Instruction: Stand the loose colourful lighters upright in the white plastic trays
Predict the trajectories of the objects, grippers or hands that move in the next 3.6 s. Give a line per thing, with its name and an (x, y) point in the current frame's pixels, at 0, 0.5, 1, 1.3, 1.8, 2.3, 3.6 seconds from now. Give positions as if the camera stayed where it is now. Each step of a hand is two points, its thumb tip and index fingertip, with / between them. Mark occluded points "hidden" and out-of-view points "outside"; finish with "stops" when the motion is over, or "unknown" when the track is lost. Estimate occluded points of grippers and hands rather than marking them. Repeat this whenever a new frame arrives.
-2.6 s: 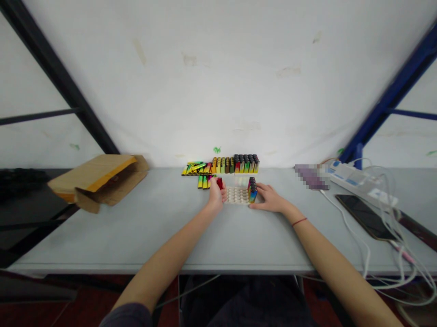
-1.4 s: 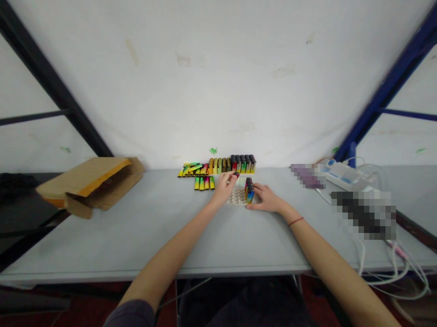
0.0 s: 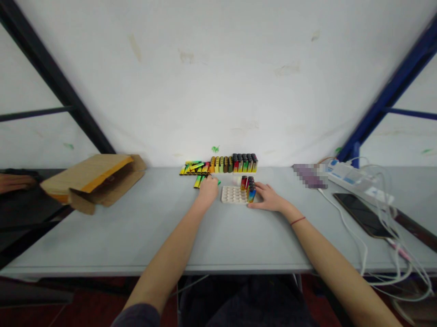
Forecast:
green and yellow lighter: (218, 183) (223, 175) (225, 178) (226, 181) (224, 180) (222, 180) (244, 185)
left hand: (215, 186)/(216, 184) (223, 178)/(224, 173) unknown

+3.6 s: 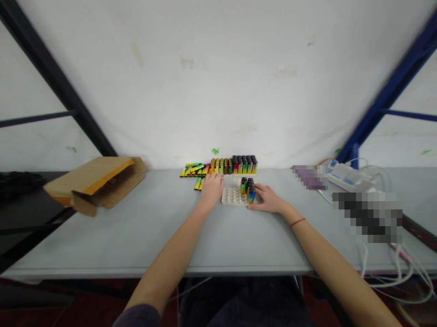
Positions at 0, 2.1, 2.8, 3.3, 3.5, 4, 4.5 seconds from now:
left hand: (223, 180)/(224, 177) (221, 168)/(226, 186) (225, 172)/(225, 187) (218, 171)/(223, 186) (222, 176)/(223, 187) (219, 174)/(222, 186) (221, 172)/(226, 183)

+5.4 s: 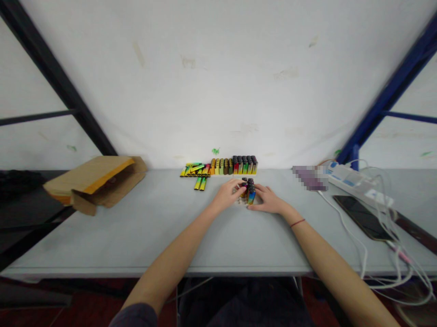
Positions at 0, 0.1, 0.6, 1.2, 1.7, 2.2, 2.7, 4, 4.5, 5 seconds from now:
green and yellow lighter: (203, 183) (203, 183) (207, 184) (211, 184) (214, 175) (217, 178) (216, 179) (244, 190) stops
left hand: (247, 188)/(247, 186) (246, 189)/(246, 186) (221, 176)/(221, 180) (212, 186)/(210, 186) (210, 164)/(217, 171) (214, 169)/(216, 181) (212, 168)/(217, 182) (250, 195)/(248, 192) (247, 193)/(248, 188) (245, 193)/(246, 188)

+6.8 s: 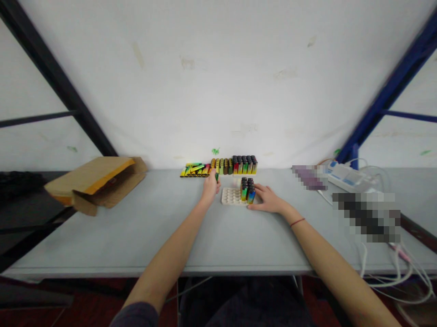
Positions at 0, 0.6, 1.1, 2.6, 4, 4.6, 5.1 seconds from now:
green and yellow lighter: (216, 177) (214, 178) (213, 177) (244, 193) stops
left hand: (214, 168)/(217, 179) (212, 170)/(214, 181) (209, 167)/(214, 180) (247, 194)/(246, 190) (208, 177)/(210, 169) (207, 165)/(206, 166) (217, 164)/(216, 172)

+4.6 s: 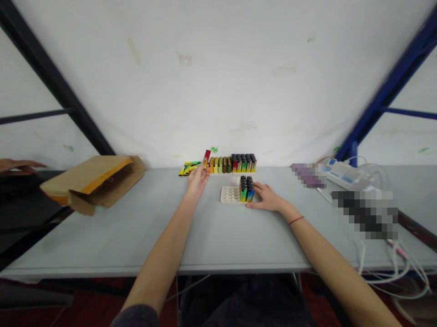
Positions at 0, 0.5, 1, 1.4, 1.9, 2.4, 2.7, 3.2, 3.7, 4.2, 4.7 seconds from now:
red and yellow lighter: (206, 158) (207, 168) (219, 178) (215, 177) (215, 176) (215, 177) (216, 178) (221, 176) (235, 183) stops
left hand: (206, 164)/(204, 165) (216, 162)/(214, 171) (220, 163)/(217, 172) (211, 160)/(219, 175) (210, 167)/(214, 180) (209, 168)/(216, 181) (213, 170)/(217, 181) (221, 167)/(224, 175) (237, 181)/(238, 180) (236, 184)/(236, 172) (197, 166)/(199, 162)

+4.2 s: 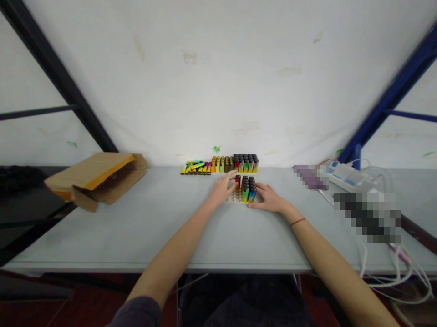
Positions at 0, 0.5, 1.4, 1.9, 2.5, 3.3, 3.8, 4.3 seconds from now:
green and yellow lighter: (199, 164) (199, 164) (203, 164) (203, 173) (206, 182) stops
green and yellow lighter: (193, 163) hidden hidden (194, 173) (193, 180) (192, 187) (192, 187) (202, 185)
bunch of green and yellow lighters: (188, 168) (188, 168) (188, 168) (188, 168) (188, 168) (184, 168) (173, 175) (189, 182)
left hand: (238, 184)/(238, 172) (199, 165)/(201, 161) (201, 167)/(199, 165) (199, 175)/(200, 172) (205, 184)/(203, 182) (188, 173)/(191, 168) (180, 181)/(183, 175) (202, 192)/(202, 182)

